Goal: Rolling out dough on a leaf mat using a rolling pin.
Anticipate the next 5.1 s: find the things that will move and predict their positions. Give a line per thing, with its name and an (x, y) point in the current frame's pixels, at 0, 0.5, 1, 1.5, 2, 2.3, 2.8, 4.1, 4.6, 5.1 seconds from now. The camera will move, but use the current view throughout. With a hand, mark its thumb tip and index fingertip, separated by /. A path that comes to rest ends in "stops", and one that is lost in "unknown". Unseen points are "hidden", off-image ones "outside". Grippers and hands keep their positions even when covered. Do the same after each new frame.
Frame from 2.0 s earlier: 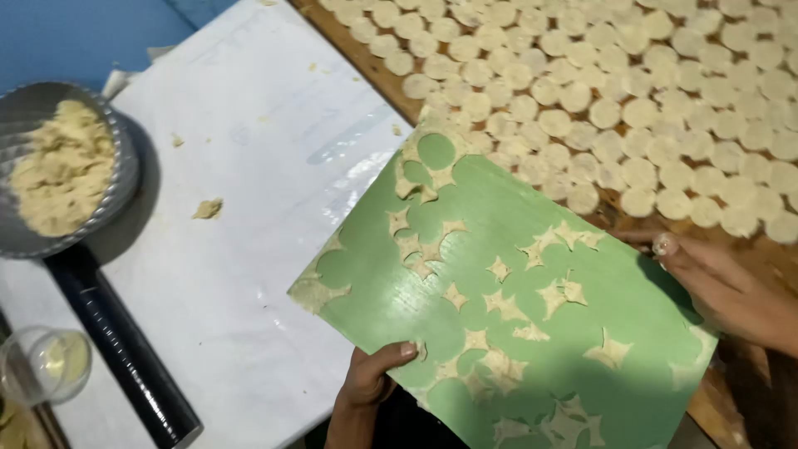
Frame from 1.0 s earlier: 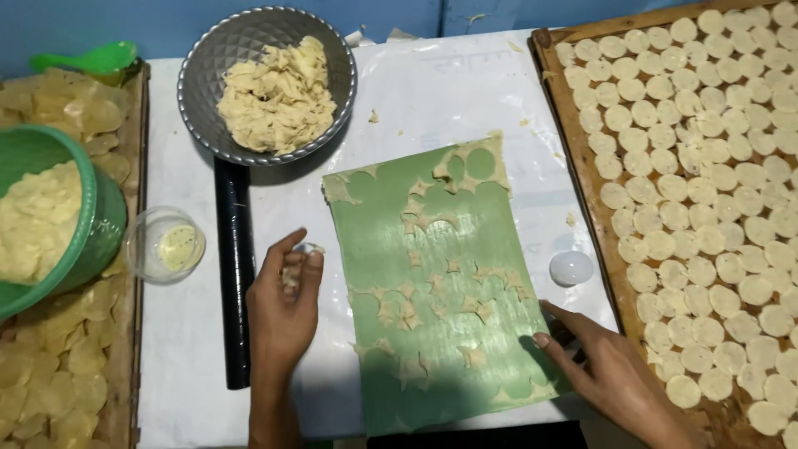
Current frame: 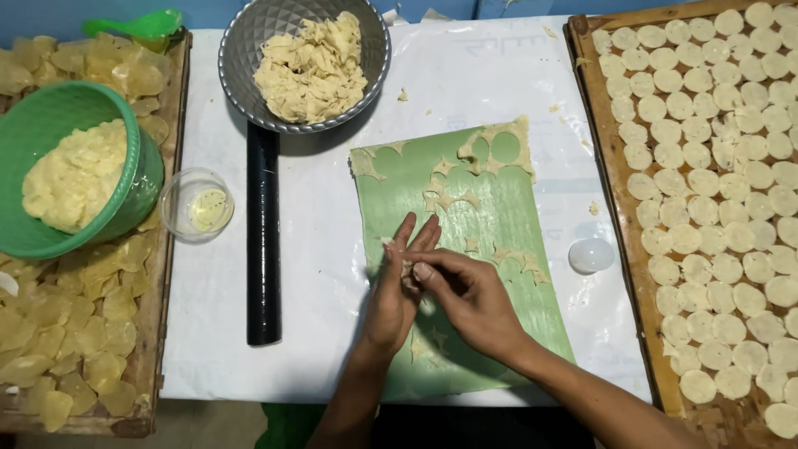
green leaf mat: (456, 259) (456, 259) (456, 259) (455, 253) (471, 213) (471, 202) (475, 200) (481, 204) stops
pale dough scraps: (461, 243) (461, 243) (461, 243) (461, 243) (453, 219) (463, 212) (464, 223) stops
left hand: (386, 243)/(412, 215) (409, 262)/(410, 232) (393, 266)/(383, 254) (373, 363)/(367, 404) (378, 305)/(389, 327) (382, 293)/(395, 311) (387, 292)/(398, 309) (395, 297)/(406, 312) (398, 304)/(407, 317) (523, 358)/(524, 324)
right hand: (414, 272)/(400, 265) (434, 253)/(420, 248) (462, 234)/(463, 205) (457, 226)/(458, 220) (561, 238)/(571, 197) (553, 347)/(542, 313) (519, 344)/(499, 317) (475, 242)/(488, 227) (490, 232)/(494, 220) (516, 227)/(521, 202)

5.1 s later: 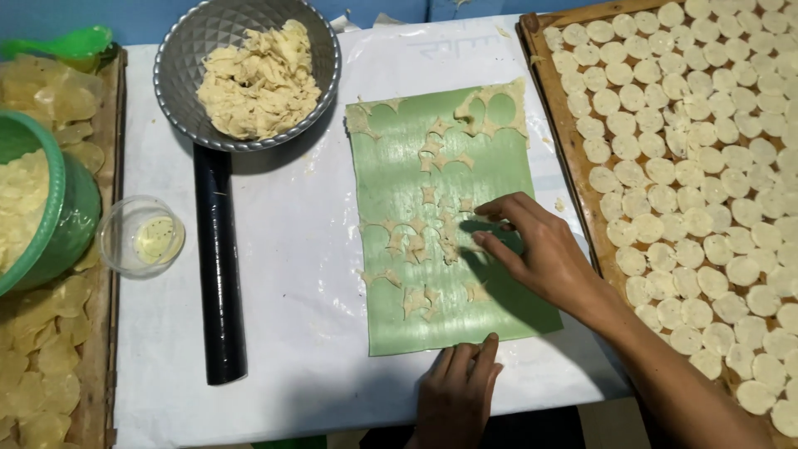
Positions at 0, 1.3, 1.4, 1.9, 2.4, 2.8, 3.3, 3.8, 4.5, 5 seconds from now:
green leaf mat: (449, 218) (447, 216) (448, 217) (451, 213) (444, 223) (449, 228) (446, 233) (447, 237) (445, 251) (441, 272)
small white round cutter: hidden (440, 289) (419, 270) (347, 271) (532, 251) (479, 217) (414, 245) (372, 249) (358, 283) (510, 194)
pale dough scraps: (436, 237) (436, 237) (430, 239) (430, 234) (429, 238) (431, 235) (412, 236) (403, 223) (386, 233) (403, 251)
left hand: (497, 370)/(495, 335) (366, 340)/(364, 353) (368, 342)/(368, 357) (388, 355)/(381, 374) (387, 354)/(377, 337) (404, 344)/(414, 354) (367, 342)/(368, 327) (371, 347)/(368, 325) (361, 363)/(362, 350) (376, 364)/(342, 313)
right hand: (480, 240)/(483, 214) (436, 309)/(460, 279) (422, 287)/(446, 255) (354, 280)/(393, 254) (539, 266)/(574, 245) (478, 234)/(506, 206) (422, 256)/(446, 237) (390, 247)/(428, 237) (382, 274)/(390, 213) (498, 185)/(533, 188)

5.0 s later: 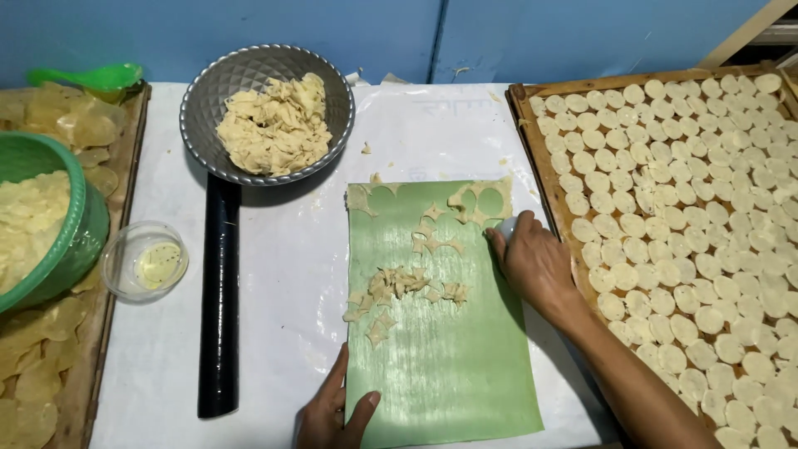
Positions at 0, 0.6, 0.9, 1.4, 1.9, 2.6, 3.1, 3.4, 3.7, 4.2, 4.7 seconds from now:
small white round cutter: (507, 229) (461, 253) (474, 244) (426, 201) (365, 222) (373, 239) (463, 221) (455, 278) (479, 287) (525, 268) (585, 237)
pale dough scraps: (401, 287) (409, 274) (403, 274) (403, 274) (403, 274) (403, 274) (403, 274) (403, 274) (403, 274) (403, 274) (423, 255)
left hand: (371, 401)/(337, 348) (370, 396)/(339, 345) (369, 399)/(340, 345) (365, 399)/(336, 347) (361, 400)/(336, 346) (361, 399)/(335, 347) (361, 383)/(335, 359) (427, 340)/(409, 296) (433, 324)/(431, 313) (497, 309)/(484, 261) (475, 289)/(460, 284)
right hand: (491, 228)/(522, 232) (453, 257)/(434, 228) (462, 245)/(471, 207) (420, 206)/(444, 191) (360, 230)/(362, 208) (371, 252)/(376, 223) (460, 220)/(459, 212) (465, 270)/(439, 266) (482, 283)/(460, 271) (527, 261)/(499, 255) (563, 242)/(584, 217)

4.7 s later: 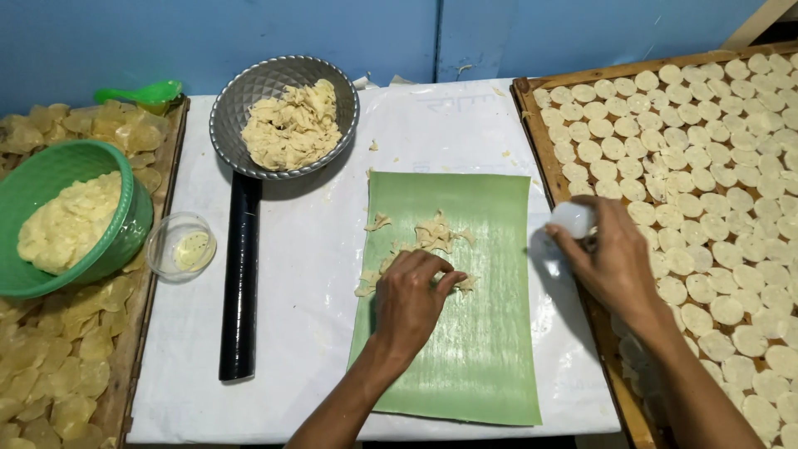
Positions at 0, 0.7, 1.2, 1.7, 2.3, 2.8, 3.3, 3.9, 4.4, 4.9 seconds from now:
small white round cutter: (571, 221) (592, 216) stops
pale dough scraps: (421, 247) (406, 263) (404, 268) (394, 274) (422, 264) (417, 258) (396, 269) (419, 263) (413, 263) (409, 263)
left hand: (462, 276)/(448, 272) (366, 237)/(366, 220) (377, 268)/(388, 264) (361, 306)/(354, 270) (407, 269)/(409, 271) (364, 252)/(369, 242) (341, 286)/(336, 264) (399, 271)/(402, 271) (317, 250)/(312, 237) (257, 310)/(219, 290)
right hand: (555, 229)/(578, 203) (429, 245)/(440, 213) (412, 273)/(404, 255) (404, 269)/(403, 255) (447, 267)/(435, 250) (390, 309)/(390, 298) (406, 272)/(393, 256) (432, 275)/(426, 264) (392, 313)/(389, 302) (425, 286)/(416, 252)

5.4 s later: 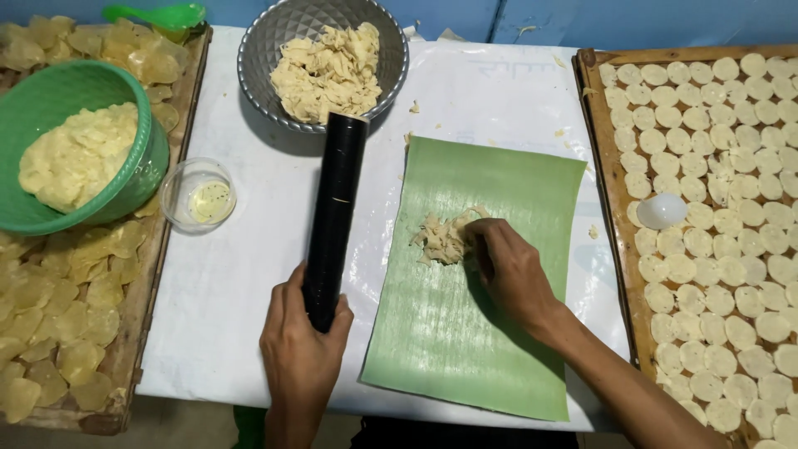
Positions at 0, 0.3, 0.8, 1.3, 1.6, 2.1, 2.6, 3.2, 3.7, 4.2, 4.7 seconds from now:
green leaf mat: (478, 273) (478, 273) (478, 273) (478, 273) (478, 273) (494, 284) (480, 286) stops
black rolling pin: (333, 222) (387, 225) (423, 233) (420, 213) (405, 228) (432, 258) (436, 244) (455, 247) (453, 236) (453, 234) (447, 194)
pale dough scraps: (449, 237) (446, 236) (457, 254) (451, 241) (449, 244) (465, 258) (446, 253) stops
left hand: (341, 307)/(304, 265) (363, 307)/(337, 259) (390, 258)/(403, 210) (391, 276)/(378, 248) (383, 298)/(372, 275) (400, 324)/(393, 298) (409, 273)/(415, 236) (444, 268)/(438, 230) (444, 240)/(418, 199) (448, 240)/(420, 197) (436, 156)/(401, 118)
right hand: (472, 253)/(467, 231) (453, 275)/(452, 241) (457, 398)/(455, 350) (484, 268)/(487, 254) (483, 269)/(473, 245) (483, 274)/(482, 258) (494, 247)/(485, 244) (485, 229)/(488, 197) (485, 231)/(502, 181) (483, 228)/(498, 184) (476, 130)/(501, 92)

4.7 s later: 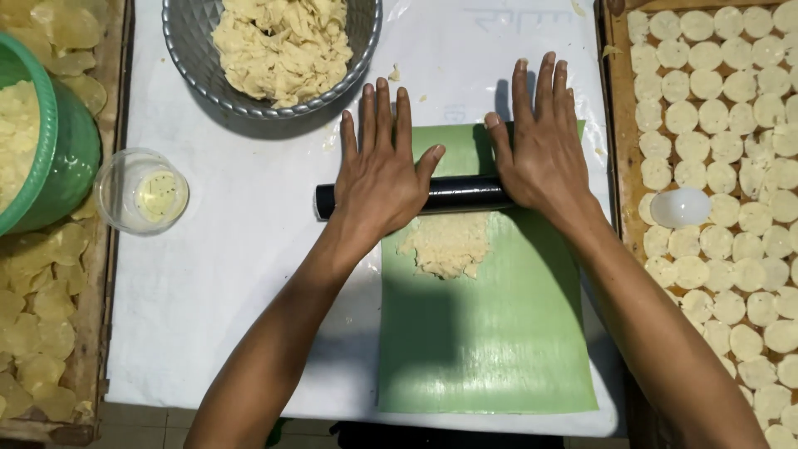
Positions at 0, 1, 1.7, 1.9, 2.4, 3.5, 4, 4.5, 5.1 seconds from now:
black rolling pin: (449, 195) (474, 257) (452, 181) (452, 183) (461, 179) (472, 176) (475, 218) (469, 202) (465, 183)
left hand: (438, 147)/(396, 94) (441, 287)/(423, 245) (411, 129)/(380, 80) (415, 132)/(387, 108) (419, 221)/(395, 171) (425, 139)/(392, 93) (436, 236)/(409, 182) (406, 230)/(409, 186) (429, 171)/(382, 130)
right hand: (490, 115)/(526, 62) (501, 236)/(499, 188) (469, 93)/(486, 39) (481, 71)/(502, 32) (502, 139)/(501, 103) (472, 126)/(485, 76) (480, 225)/(508, 164) (466, 162)/(468, 126) (468, 152)/(475, 109)

